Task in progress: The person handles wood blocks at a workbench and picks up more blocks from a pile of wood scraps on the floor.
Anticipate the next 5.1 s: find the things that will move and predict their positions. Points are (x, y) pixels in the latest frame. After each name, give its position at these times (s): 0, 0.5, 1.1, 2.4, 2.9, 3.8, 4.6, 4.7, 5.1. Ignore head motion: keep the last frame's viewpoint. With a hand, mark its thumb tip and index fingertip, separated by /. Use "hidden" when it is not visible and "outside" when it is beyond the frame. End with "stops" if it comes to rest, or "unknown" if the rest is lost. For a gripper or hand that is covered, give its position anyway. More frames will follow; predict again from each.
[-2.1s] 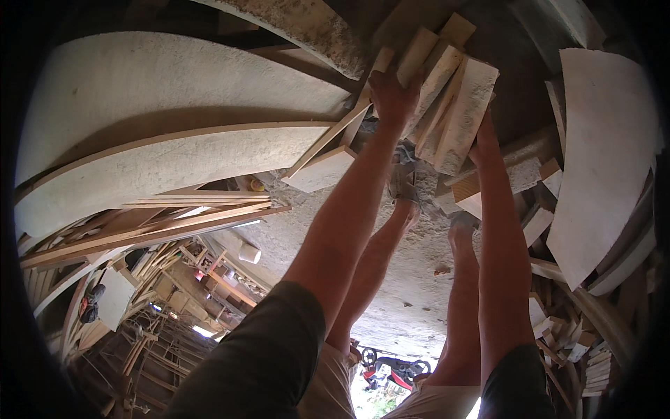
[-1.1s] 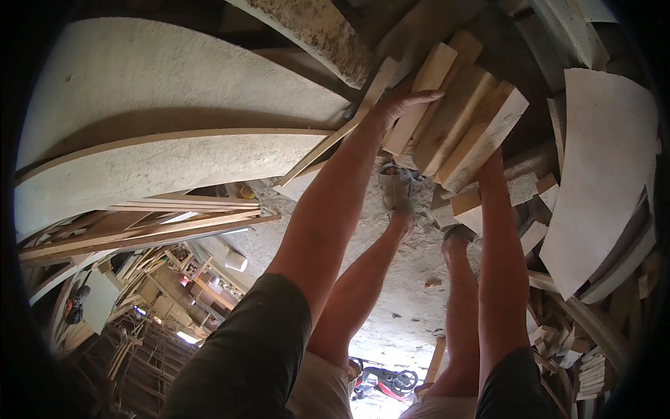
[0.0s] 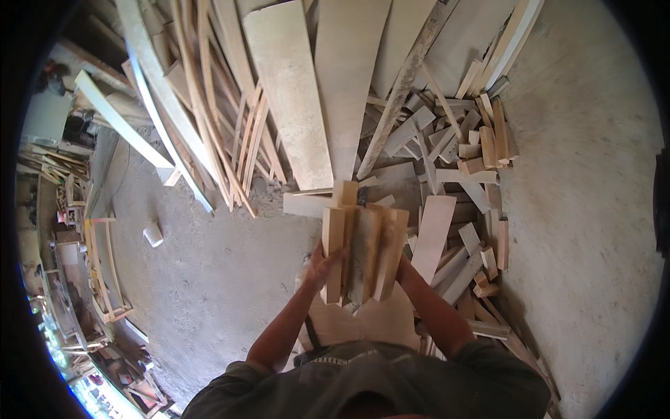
bundle of wood blocks: (361, 249) (223, 307) (153, 326) (111, 358) (117, 372) (124, 398) (119, 401) (119, 401) hidden
left hand: (345, 251)/(339, 237) (194, 318)/(201, 302) (138, 340)/(141, 333) (107, 363)/(112, 361) (112, 381)/(115, 380) (121, 405)/(122, 403) (149, 380)/(149, 376) (147, 376)/(146, 371) (135, 372)/(139, 367)
right hand: (390, 229)/(373, 223) (229, 289)/(221, 286) (139, 312)/(146, 320) unknown

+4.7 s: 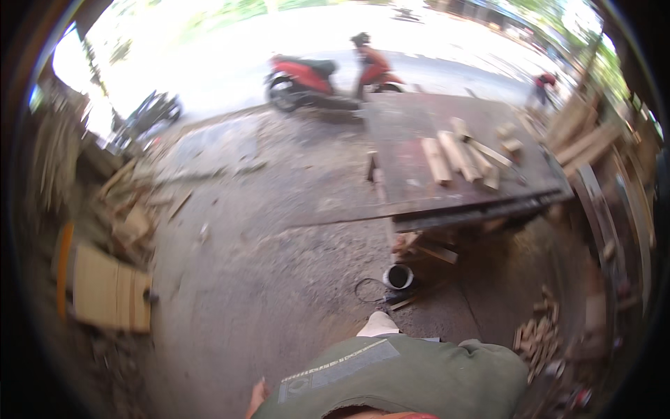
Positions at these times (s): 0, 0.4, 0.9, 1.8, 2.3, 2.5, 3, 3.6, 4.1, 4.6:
left hand: (261, 371)/(264, 379) (285, 381)/(288, 381) outside outside outside outside outside unknown
right hand: (404, 344)/(412, 340) (331, 237)/(341, 233) (215, 326)/(220, 318) (147, 389)/(148, 383) (137, 372)/(140, 370) (110, 380)/(112, 377) (115, 384)/(116, 381) (106, 396)/(107, 394) (106, 398)/(107, 395) (106, 411)/(108, 412)

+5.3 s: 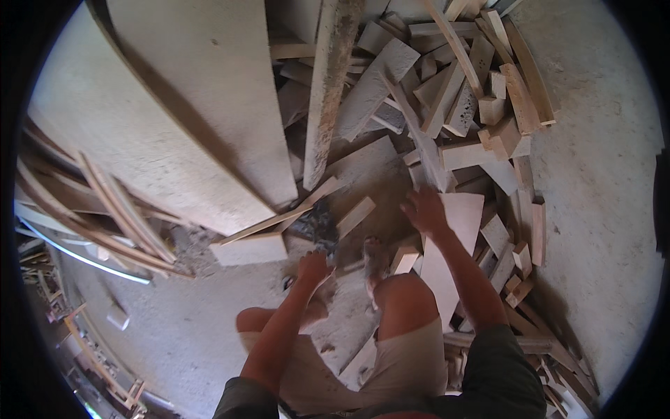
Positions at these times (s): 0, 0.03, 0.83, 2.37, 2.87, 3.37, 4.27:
long thin wooden stick: (452, 42) (452, 42) outside hidden hidden hidden (514, 358)
short thick yellowish wood block: (518, 292) (518, 292) (518, 292) (518, 292) (518, 292) (518, 292) (522, 255)
left hand: (334, 269)/(325, 261) (336, 262)/(327, 253) (362, 218)/(359, 205) (324, 53)/(298, 23) (332, 49)/(310, 17) (333, 43)/(310, 14) (329, 42)/(308, 15)
right hand: (409, 204)/(416, 189) (409, 189)/(417, 173) (455, 40)/(469, 43) unknown

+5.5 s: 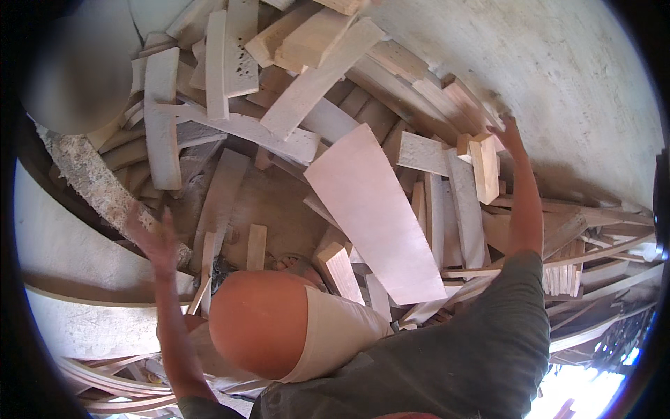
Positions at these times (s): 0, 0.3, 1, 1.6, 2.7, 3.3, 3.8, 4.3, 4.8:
small flat tan wood block: (256, 247) (256, 247) (233, 243) (231, 233) (227, 236) (220, 244) (215, 251) (219, 254) (223, 250)
reddish wood block: (468, 105) (466, 100) (261, 184) (226, 221) stops
short thick yellowish wood block: (485, 168) (485, 168) (485, 168) (485, 168) (463, 173) (210, 241) (217, 245) stops
long dusty pale wood block: (217, 65) (217, 65) (217, 65) (217, 65) (217, 65) (217, 65) (217, 65) (241, 78) (218, 214)
left hand: (162, 211)/(134, 202) (234, 249)/(226, 233) (253, 241)/(234, 244) (240, 231)/(223, 238) (233, 227)/(229, 232) (208, 242)/(221, 233) (219, 235)/(222, 235) (220, 233)/(221, 235) (210, 236)/(224, 238)
right hand: (489, 128)/(498, 115) (476, 120)/(484, 103) (286, 200)/(295, 185) (326, 193)/(327, 168) (462, 171)/(481, 144) (231, 257)/(222, 216) (198, 120)/(221, 73) (315, 106)/(320, 63) (291, 220)/(287, 189)

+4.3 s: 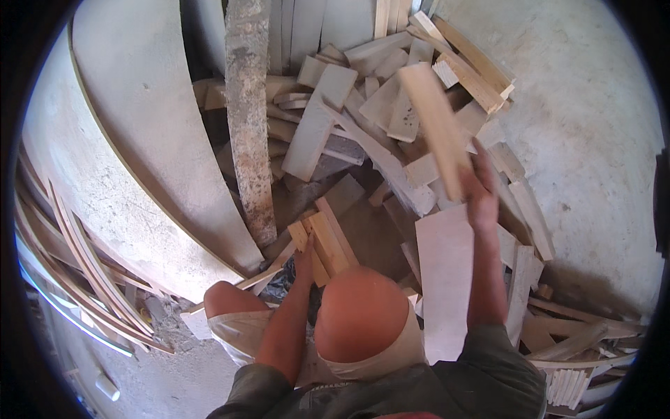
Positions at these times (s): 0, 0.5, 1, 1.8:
long dusty pale wood block: (437, 128) (371, 208) (338, 241) (338, 241)
thin curved grey wood offcut: (368, 147) (368, 147) (368, 147) (525, 149)
left hand: (310, 237)/(305, 240) (296, 235)/(302, 245) (325, 242)/(289, 244) (346, 262)/(304, 240)
right hand: (460, 169)/(467, 140) (392, 250)/(398, 224) (346, 210)/(349, 188) (524, 127)/(534, 120)

